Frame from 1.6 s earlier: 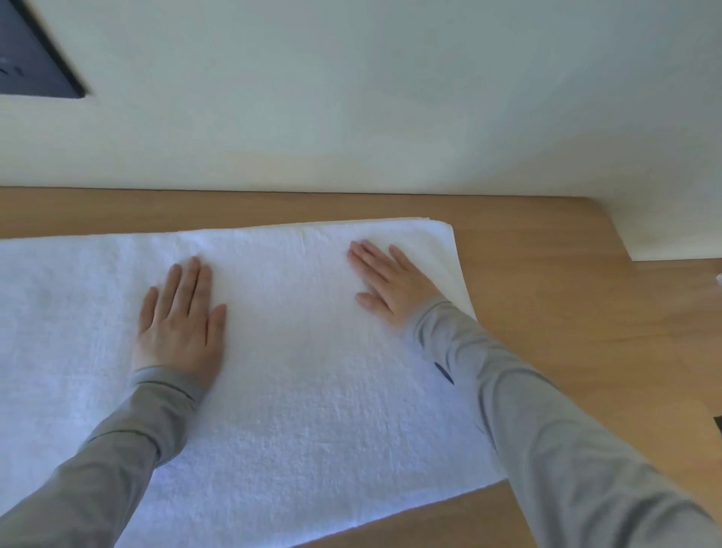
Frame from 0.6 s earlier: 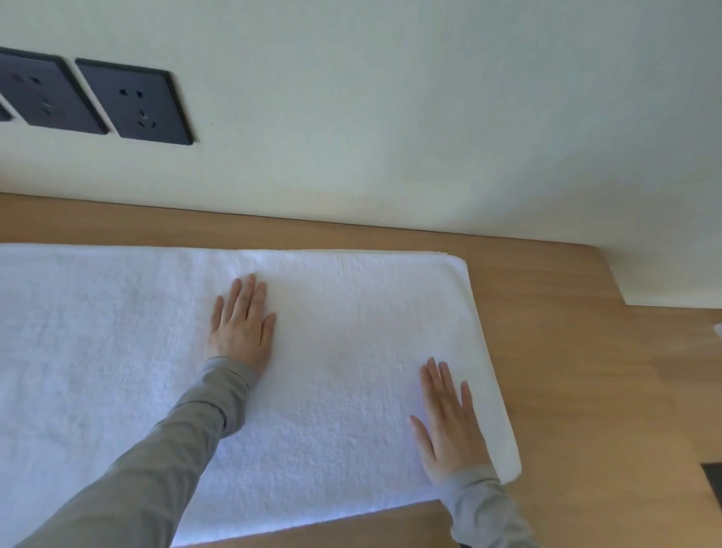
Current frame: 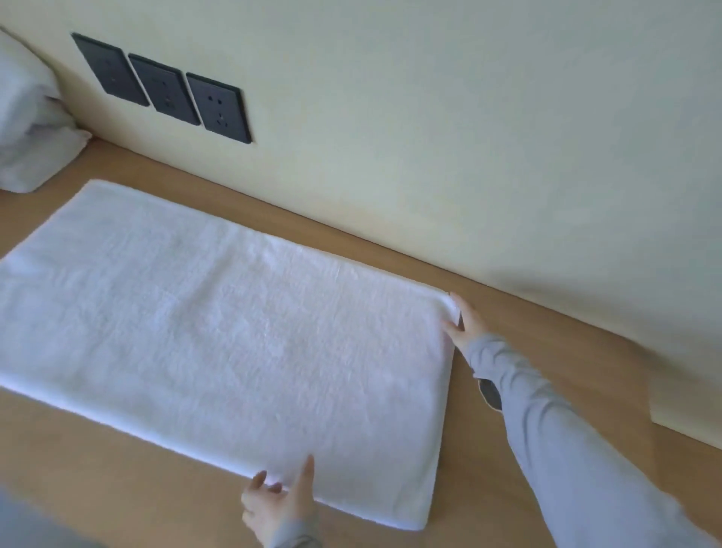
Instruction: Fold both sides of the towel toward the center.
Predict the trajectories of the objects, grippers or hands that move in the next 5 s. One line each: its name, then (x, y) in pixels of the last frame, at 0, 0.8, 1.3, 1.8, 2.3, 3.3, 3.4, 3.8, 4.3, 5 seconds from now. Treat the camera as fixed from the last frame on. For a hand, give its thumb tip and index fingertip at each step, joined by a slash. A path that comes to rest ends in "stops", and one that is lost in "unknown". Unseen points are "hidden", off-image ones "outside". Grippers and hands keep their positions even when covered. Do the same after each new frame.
white towel with embossed logo: (243, 333) (256, 348) (240, 347) (166, 326) (93, 314) (79, 283) (57, 273) (57, 269) (46, 259) (66, 282)
left hand: (317, 460)/(271, 477) (387, 473)/(359, 494) (416, 486)/(369, 455) (229, 444)/(190, 434) outside outside outside outside outside outside
right hand: (441, 320)/(450, 294) (432, 294)/(436, 279) (427, 273)/(415, 278) (401, 246)/(365, 211) (239, 140)/(266, 151) (91, 179)/(120, 171) (91, 177)/(100, 165) (75, 192)/(74, 192) (68, 182)/(67, 176) (65, 184)/(91, 164)

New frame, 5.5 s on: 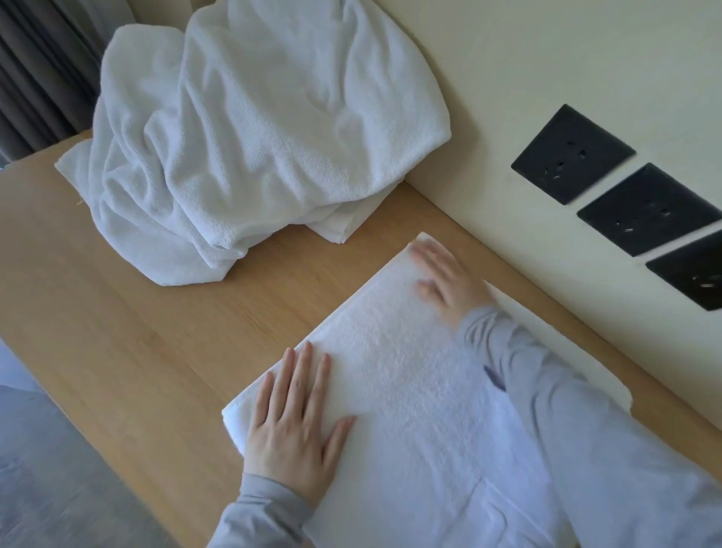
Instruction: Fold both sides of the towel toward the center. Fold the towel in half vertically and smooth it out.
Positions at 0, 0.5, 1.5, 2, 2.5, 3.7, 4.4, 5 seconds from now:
white towel with embossed logo: (417, 407) (430, 417) (434, 437) (431, 444) (420, 435) (548, 539) (521, 516) (562, 545)
left hand: (347, 408)/(319, 360) (348, 408)/(316, 358) outside/(456, 481) (375, 495)/(300, 437) (320, 467)/(325, 503) (550, 506)/(546, 439) (513, 369)/(513, 324) outside/(463, 517)
right hand: (416, 282)/(413, 248) (390, 444)/(371, 390) (577, 394)/(574, 339) (504, 332)/(511, 295) (485, 316)/(500, 310) (573, 500)/(602, 463) (671, 504)/(707, 486) outside

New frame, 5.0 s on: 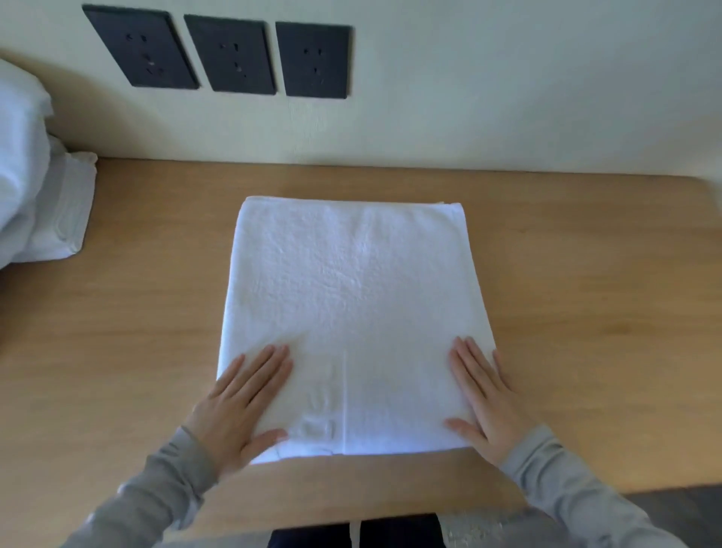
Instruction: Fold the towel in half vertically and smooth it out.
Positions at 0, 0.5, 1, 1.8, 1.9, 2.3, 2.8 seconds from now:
white towel with embossed logo: (355, 322) (357, 329) (358, 325) (350, 270) (349, 271) (346, 259) (356, 261)
left hand: (294, 426)/(287, 360) (235, 473)/(254, 380) (213, 392)/(225, 338) (232, 197)/(233, 229) (233, 199)/(233, 236) (330, 200)/(313, 180) (362, 232)/(353, 195)
right hand: (439, 412)/(450, 352) (457, 420)/(450, 369) (496, 366)/(476, 329) (434, 201)/(444, 204) (431, 201)/(441, 206) (445, 183)/(457, 183) (375, 240)/(380, 216)

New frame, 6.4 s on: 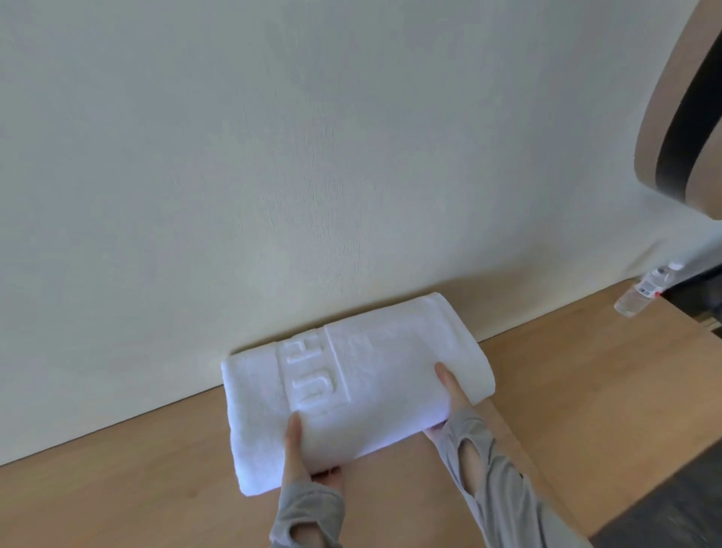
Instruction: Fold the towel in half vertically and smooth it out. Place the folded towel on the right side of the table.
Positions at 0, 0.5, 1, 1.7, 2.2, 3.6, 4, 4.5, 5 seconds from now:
white towel with embossed logo: (355, 386) (353, 388) (353, 381) (382, 356) stops
left hand: (296, 410)/(304, 425) (255, 421)/(237, 435) (254, 414)/(240, 425) (172, 417)/(129, 368) unknown
right hand: (430, 365)/(442, 373) (468, 365)/(468, 370) (461, 356)/(466, 359) (313, 335)/(322, 289) outside unknown

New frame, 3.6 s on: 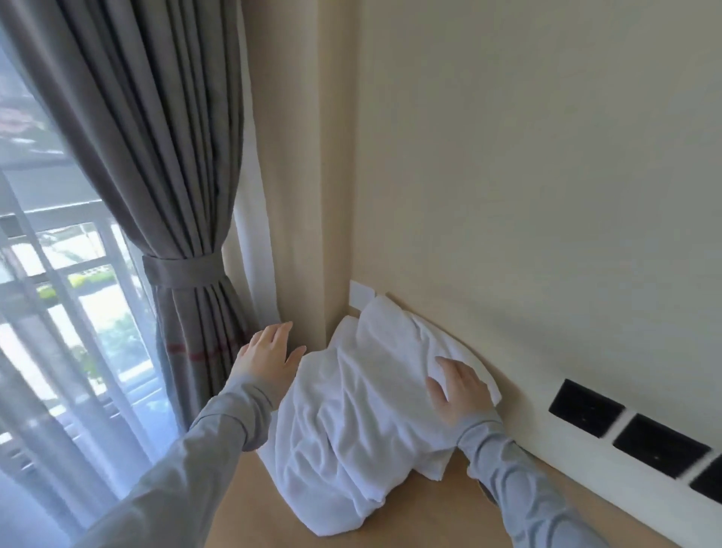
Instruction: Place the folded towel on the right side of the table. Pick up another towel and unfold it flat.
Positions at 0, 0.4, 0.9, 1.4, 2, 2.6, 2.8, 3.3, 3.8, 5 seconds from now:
plain white towel: (372, 401) (372, 401) (387, 394) (381, 391) (367, 373) (406, 301) (464, 316) outside outside outside
left hand: (300, 343)/(286, 319) (330, 347)/(324, 340) (365, 332)/(362, 328) (364, 339)/(351, 349) (352, 307)/(356, 303) (381, 215)/(394, 220) (434, 208)/(444, 214) outside outside outside
right hand: (429, 373)/(436, 351) (436, 434)/(445, 437) (427, 443)/(427, 444) (422, 419)/(428, 432) (443, 384)/(458, 384) (546, 277)/(576, 272) (694, 303)/outside unknown

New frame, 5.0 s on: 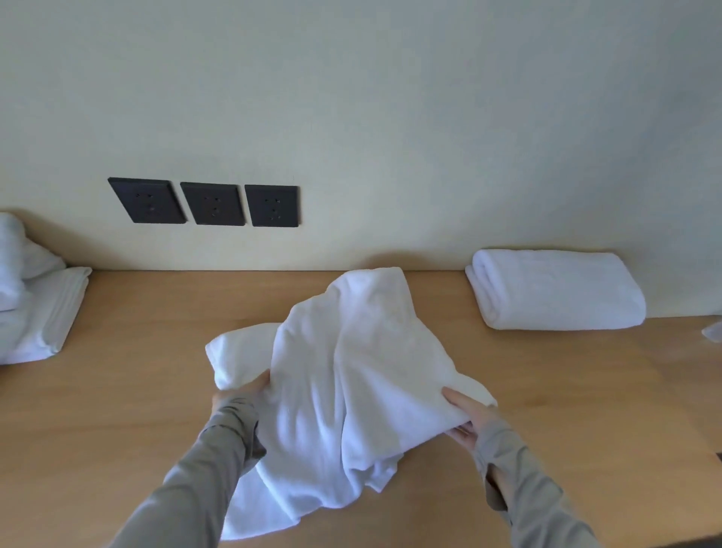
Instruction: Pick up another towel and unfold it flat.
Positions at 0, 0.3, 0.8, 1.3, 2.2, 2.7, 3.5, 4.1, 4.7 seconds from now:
plain white towel: (344, 395) (352, 391) (335, 385) (324, 409) (280, 398) (256, 392) (252, 412) (252, 409) (240, 414)
left hand: (273, 368)/(244, 386) (287, 367)/(273, 383) (194, 309)/(156, 314) (159, 418)/(126, 422) (130, 437)/(127, 418) (135, 490)/(146, 483) (131, 429)/(131, 429) (143, 438)/(148, 427) (134, 444)/(147, 411)
right hand: (437, 391)/(451, 397) (440, 361)/(468, 358) (424, 440)/(431, 442) (359, 458)/(364, 493) (113, 475)/(116, 438) (224, 269)/(249, 308) (143, 411)/(133, 398) (135, 432)/(127, 417) (115, 458)/(131, 420)

